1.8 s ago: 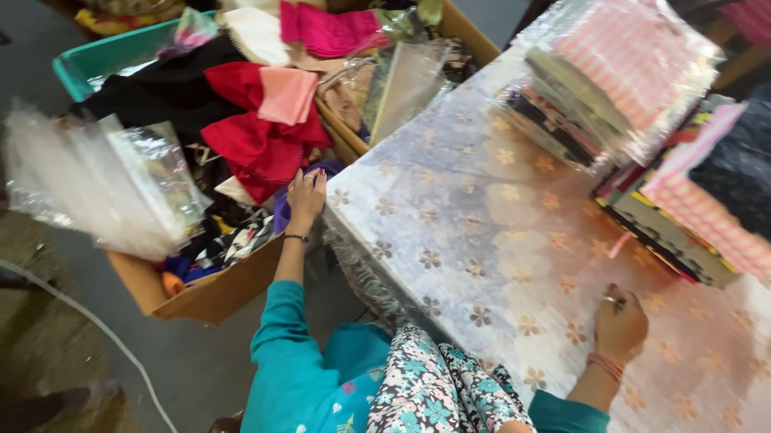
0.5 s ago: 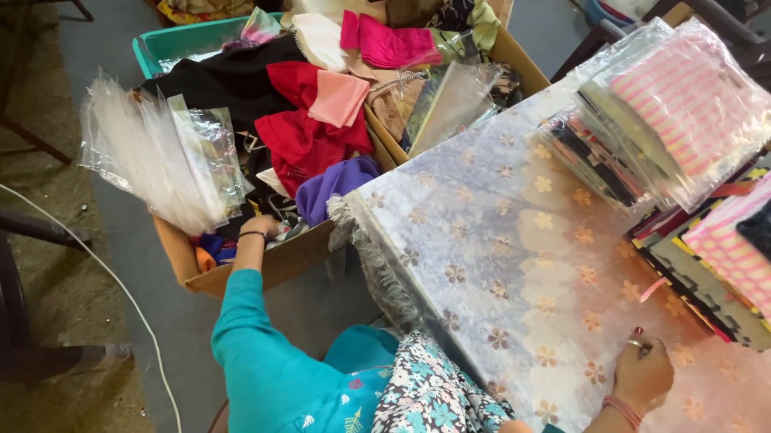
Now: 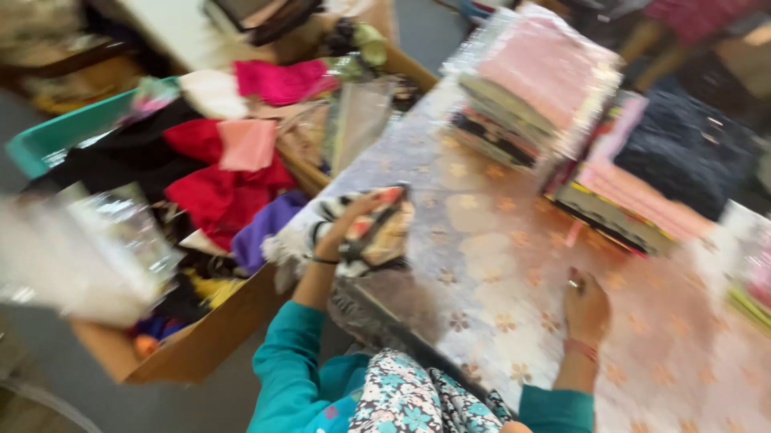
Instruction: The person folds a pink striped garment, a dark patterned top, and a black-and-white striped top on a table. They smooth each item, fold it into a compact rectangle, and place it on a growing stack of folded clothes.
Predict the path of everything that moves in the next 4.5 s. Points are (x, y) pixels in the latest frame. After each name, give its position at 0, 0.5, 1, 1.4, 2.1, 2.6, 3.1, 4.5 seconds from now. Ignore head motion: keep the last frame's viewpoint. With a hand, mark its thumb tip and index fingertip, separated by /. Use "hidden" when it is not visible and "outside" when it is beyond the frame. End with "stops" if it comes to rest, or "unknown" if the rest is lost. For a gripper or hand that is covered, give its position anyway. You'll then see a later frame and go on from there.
black-and-white striped top: (367, 231) (549, 274) (550, 277) (542, 279) (549, 262) (571, 234) (563, 278) (559, 241)
left hand: (369, 206)/(379, 201) (566, 221)/(564, 218) (523, 233)/(531, 212) (533, 261)/(553, 233) (531, 215)/(533, 210) (526, 168)/(553, 152) (513, 257)/(508, 243) (544, 184)/(554, 190)
right hand: (570, 271)/(572, 274) (584, 287)/(583, 286) (612, 308)/(619, 291) (596, 310)/(600, 278) (619, 318)/(619, 287) (649, 331)/(636, 295) (643, 325)/(642, 297) (555, 298)/(575, 283)

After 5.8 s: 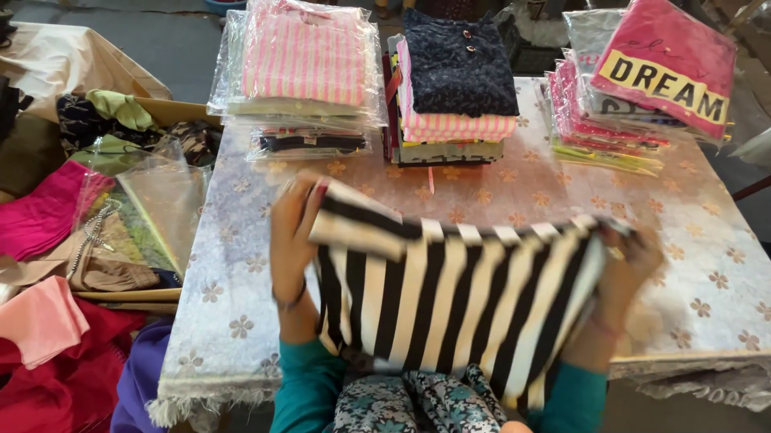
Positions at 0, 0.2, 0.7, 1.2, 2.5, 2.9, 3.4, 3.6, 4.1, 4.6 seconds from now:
black-and-white striped top: (448, 295) (434, 254) (419, 255) (412, 244) (416, 260) (417, 253) (418, 264) (414, 262) (414, 271) (414, 270)
left hand: (320, 186)/(325, 188) (337, 161)/(336, 167) (327, 167)/(324, 171) (316, 219)/(304, 207) (394, 251)/(386, 233) (392, 230)/(389, 220) (350, 194)/(353, 185) (347, 182)/(348, 173) (342, 224)/(340, 215) (332, 212)/(324, 203)
right hand: (605, 225)/(615, 232) (534, 179)/(538, 182) (507, 184)/(511, 182) (522, 252)/(534, 248) (448, 244)/(456, 220) (472, 203)/(482, 186) (491, 200)/(487, 184) (498, 192)/(494, 185) (505, 232)/(501, 223) (497, 221)/(500, 210)

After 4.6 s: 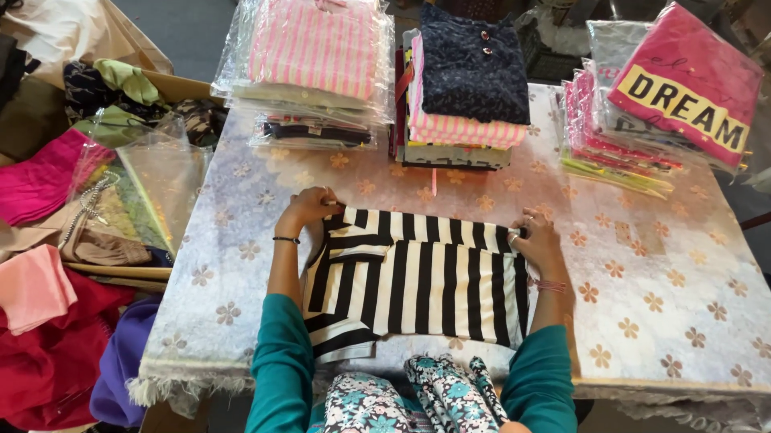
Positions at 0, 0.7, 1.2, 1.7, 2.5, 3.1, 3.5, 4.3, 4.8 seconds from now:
black-and-white striped top: (418, 277) (420, 262) (419, 256) (420, 253) (421, 260) (423, 239) stops
left hand: (341, 209)/(333, 199) (346, 181)/(337, 167) (399, 210)/(383, 178) (359, 198)/(342, 175) (318, 321)/(324, 317) (330, 248)/(318, 231) (349, 263)/(343, 237) (344, 247)/(340, 235) (352, 236)/(350, 221)
right hand: (509, 235)/(513, 224) (517, 214)/(527, 202) (463, 226)/(476, 196) (493, 231)/(511, 206) (513, 333)/(504, 319) (513, 282)/(523, 268) (509, 281)/(521, 257) (492, 288)/(511, 261) (494, 288)/(512, 262)

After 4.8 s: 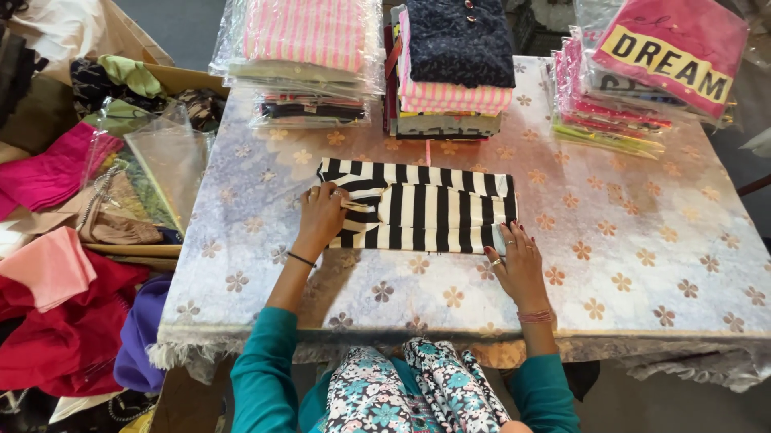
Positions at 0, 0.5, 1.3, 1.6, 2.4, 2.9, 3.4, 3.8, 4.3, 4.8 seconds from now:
black-and-white striped top: (417, 207) (418, 213) (417, 209) (375, 211) (354, 208) (361, 209) (396, 221) (407, 221) (410, 230) (408, 222)
left hand: (348, 210)/(346, 195) (430, 244)/(426, 216) (494, 239)/(493, 233) (390, 227)/(389, 225) (314, 244)/(290, 235) (312, 239)/(296, 219) (344, 217)/(343, 201) (350, 184)/(352, 181) (367, 190)/(360, 176) (442, 274)/(454, 258)
right hand: (488, 250)/(505, 224) (523, 202)/(528, 189) (504, 175)/(513, 175) (413, 150)/(417, 143) (332, 254)/(324, 214) (349, 236)/(339, 221) (445, 194)/(440, 183) (464, 206)/(458, 190) (457, 199)/(460, 194) (449, 203)/(456, 191)

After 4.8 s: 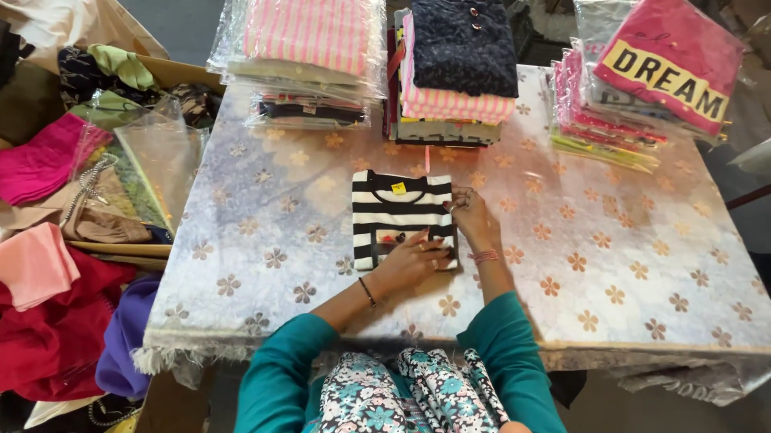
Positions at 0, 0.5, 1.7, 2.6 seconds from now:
black-and-white striped top: (404, 221) (399, 231) (414, 233) (461, 20)
left hand: (436, 276)/(449, 260) (401, 270)/(401, 249) (388, 237)/(392, 199) (432, 36)/(420, 9)
right hand: (445, 202)/(453, 191) (436, 204)/(449, 197) (447, 248)/(450, 212) (504, 49)/(503, 22)

